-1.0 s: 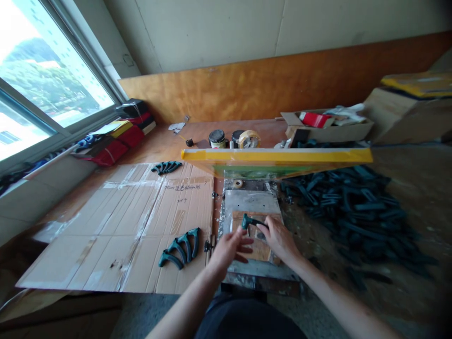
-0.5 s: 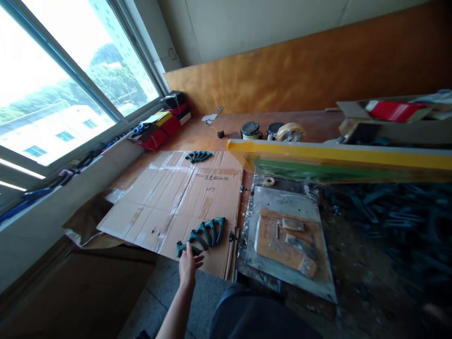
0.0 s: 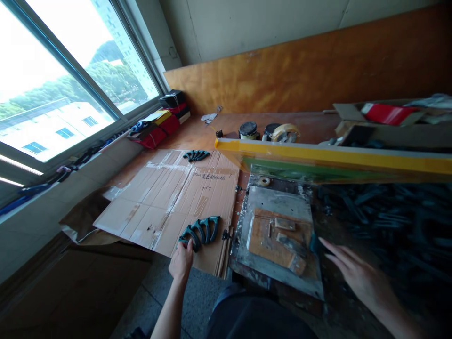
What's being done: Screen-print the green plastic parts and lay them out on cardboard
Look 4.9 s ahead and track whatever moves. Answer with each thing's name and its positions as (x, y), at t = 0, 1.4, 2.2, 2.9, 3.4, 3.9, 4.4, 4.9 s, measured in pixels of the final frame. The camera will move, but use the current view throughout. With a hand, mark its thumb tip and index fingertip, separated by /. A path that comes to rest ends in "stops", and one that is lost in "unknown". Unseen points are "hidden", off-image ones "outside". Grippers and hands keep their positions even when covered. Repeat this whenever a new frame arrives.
screen-printing frame with green mesh and yellow edge: (314, 164) (314, 164) (278, 233) (269, 231) (271, 232) (299, 189) (286, 161) (286, 161)
small squeegee: hidden (293, 174) (293, 174) (284, 243) (289, 243) (291, 168) stops
bunch of green plastic handles: (201, 233) (188, 165) stops
green plastic handle: (315, 245) (275, 228) hidden hidden hidden (285, 232) (244, 235) (215, 228)
left hand: (193, 239)/(190, 242) (198, 172)/(195, 164) (227, 207)/(233, 208) (234, 229)/(233, 221) (235, 228)/(234, 221) (223, 175)/(232, 175) (247, 231)/(254, 245) (218, 224)/(215, 229)
right hand: (324, 254)/(312, 237) (285, 234)/(273, 220) unknown

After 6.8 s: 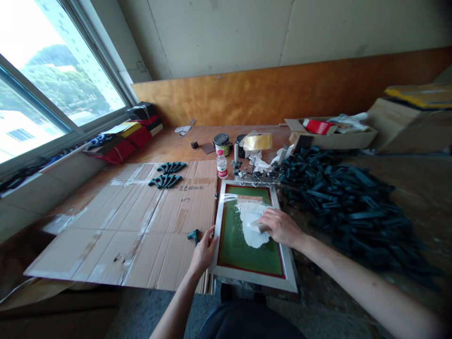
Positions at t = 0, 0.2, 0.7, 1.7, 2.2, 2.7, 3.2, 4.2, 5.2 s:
screen-printing frame with green mesh and yellow edge: (250, 232) (250, 232) (268, 190) (260, 165) (260, 165) (256, 231) (250, 230) (269, 193) (243, 165)
small squeegee: (260, 224) (264, 231) (261, 169) (261, 169) (261, 169) (261, 169) (256, 227) (263, 169) (263, 169)
green plastic handle: hidden hidden (262, 228) (205, 240) (187, 243) stops
green plastic handle: hidden hidden hidden hidden (275, 220) hidden hidden (263, 230) (175, 250)
left hand: (216, 237)/(215, 229) (216, 236)/(214, 227) (200, 179)/(212, 182) unknown

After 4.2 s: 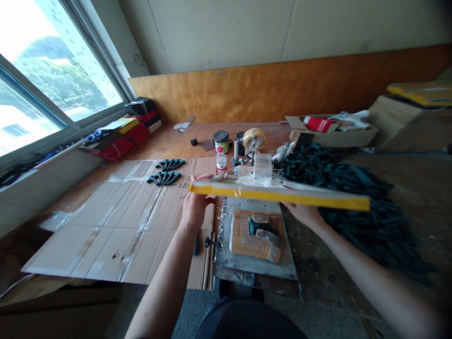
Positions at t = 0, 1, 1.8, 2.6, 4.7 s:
screen-printing frame with green mesh and yellow edge: (268, 190) (243, 163) (253, 226) (249, 228) (274, 159)
small squeegee: (263, 166) (263, 166) (263, 166) (257, 227) hidden
green plastic handle: (262, 227) (175, 247) stops
left hand: (194, 175)/(211, 178) (182, 246)/(184, 259) (207, 218)/(211, 216) (215, 235)/(213, 228) (176, 249)/(177, 264)
right hand: (280, 199)/(284, 202) (361, 240)/(354, 238) unknown

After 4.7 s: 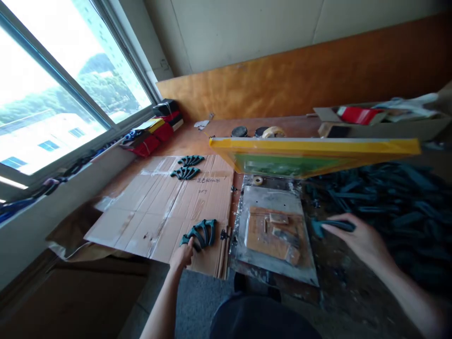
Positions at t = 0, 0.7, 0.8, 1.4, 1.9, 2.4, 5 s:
screen-printing frame with green mesh and yellow edge: (297, 156) (275, 221) (268, 227) (267, 225) (267, 226) (296, 163) (331, 191)
small squeegee: hidden (278, 185) (278, 185) (280, 235) (275, 205) hidden (280, 163)
green plastic handle: (211, 230) (211, 230) (211, 230) (211, 230) (211, 230) (211, 230) (190, 189)
green plastic handle: (203, 231) (203, 231) (203, 231) (203, 231) (203, 231) hidden (185, 187)
green plastic handle: (196, 235) (196, 235) (196, 235) (196, 235) (196, 235) hidden (180, 186)
green plastic handle: (189, 242) (187, 242) (187, 242) (187, 242) (187, 242) hidden (174, 186)
green plastic handle: (332, 226) hidden hidden hidden hidden (280, 227) (167, 188)
left hand: (195, 237)/(196, 251) (219, 200)/(228, 203) (229, 221)/(229, 216) (230, 227)/(229, 220) (232, 226)/(229, 218) (216, 159)/(229, 165) (186, 194)/(182, 187)
right hand: (327, 226)/(331, 224) (311, 215)/(303, 212) (310, 203)/(306, 195) (290, 235)/(286, 242) (274, 213)/(268, 206) (295, 219)/(302, 221) unknown

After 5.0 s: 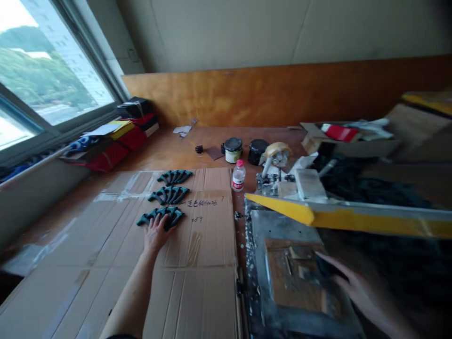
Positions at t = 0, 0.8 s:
screen-printing frame with green mesh and yellow edge: (346, 215) (295, 233)
green plastic handle: (177, 217) (216, 253)
green plastic handle: (170, 215) (210, 253)
green plastic handle: (163, 215) (203, 255)
green plastic handle: (155, 217) (196, 259)
green plastic handle: (145, 220) (186, 267)
left hand: (173, 226)/(167, 216) (261, 240)/(267, 244)

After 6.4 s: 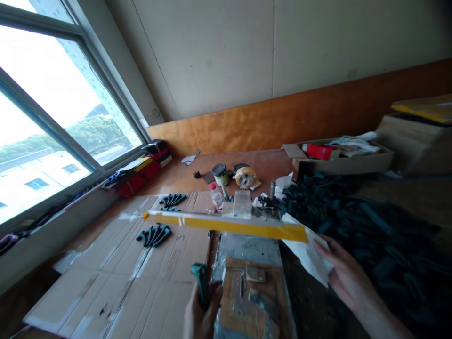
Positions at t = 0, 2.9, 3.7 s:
green plastic handle: (201, 282) (172, 279) hidden
clear plastic bottle with red cap: (216, 196) (181, 199) (171, 288)
white wiping tissue: (309, 250) (237, 320) (233, 318)
left hand: (224, 288)/(221, 284) (199, 204)/(195, 199) (190, 290)/(203, 280)
right hand: (313, 241)/(312, 235) (239, 305)/(248, 303) (238, 306)/(237, 300)

